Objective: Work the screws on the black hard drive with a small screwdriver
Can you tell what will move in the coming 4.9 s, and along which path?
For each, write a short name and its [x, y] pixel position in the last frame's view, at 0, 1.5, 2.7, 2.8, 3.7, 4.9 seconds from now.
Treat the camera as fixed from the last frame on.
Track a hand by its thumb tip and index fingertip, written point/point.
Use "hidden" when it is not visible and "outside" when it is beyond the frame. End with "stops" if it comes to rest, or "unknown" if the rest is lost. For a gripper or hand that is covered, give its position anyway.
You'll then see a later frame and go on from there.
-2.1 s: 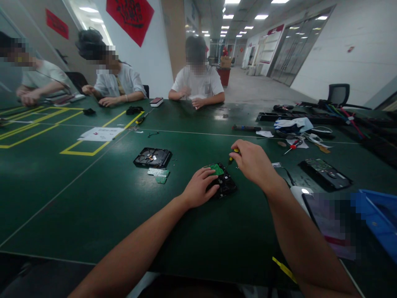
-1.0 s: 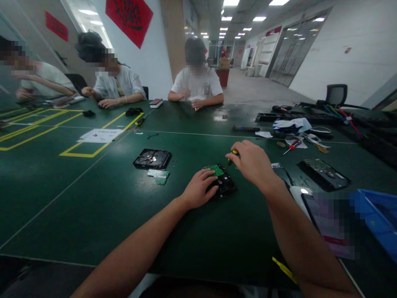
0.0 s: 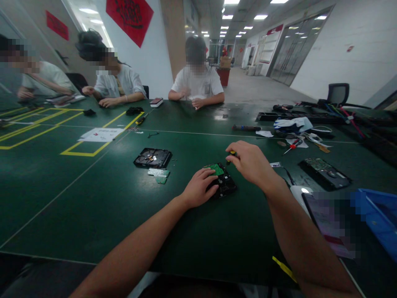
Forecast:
right hand: [228, 157]/[226, 153] [231, 151]/[226, 153] [231, 150]/[227, 153] [232, 152]/[226, 153] [229, 151]/[234, 154] [231, 153]/[231, 153]

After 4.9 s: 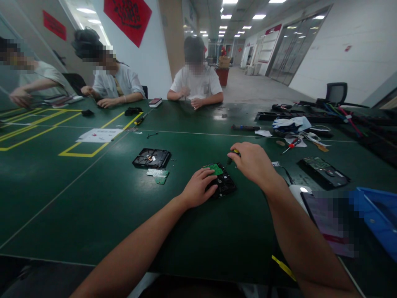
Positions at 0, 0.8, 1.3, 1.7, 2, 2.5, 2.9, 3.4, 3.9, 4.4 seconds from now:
left hand: [216, 186]/[219, 177] [219, 192]/[220, 177] [221, 200]/[220, 177] stops

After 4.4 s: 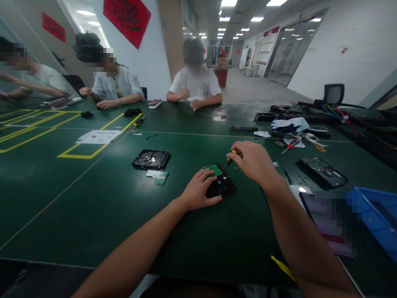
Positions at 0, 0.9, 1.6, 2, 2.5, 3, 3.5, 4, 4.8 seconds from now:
right hand: [229, 154]/[232, 154] [230, 154]/[229, 152] [227, 153]/[234, 156] [229, 153]/[231, 153] [228, 152]/[225, 154] [231, 153]/[224, 154] [228, 153]/[229, 152] [228, 152]/[222, 152] [229, 152]/[228, 152]

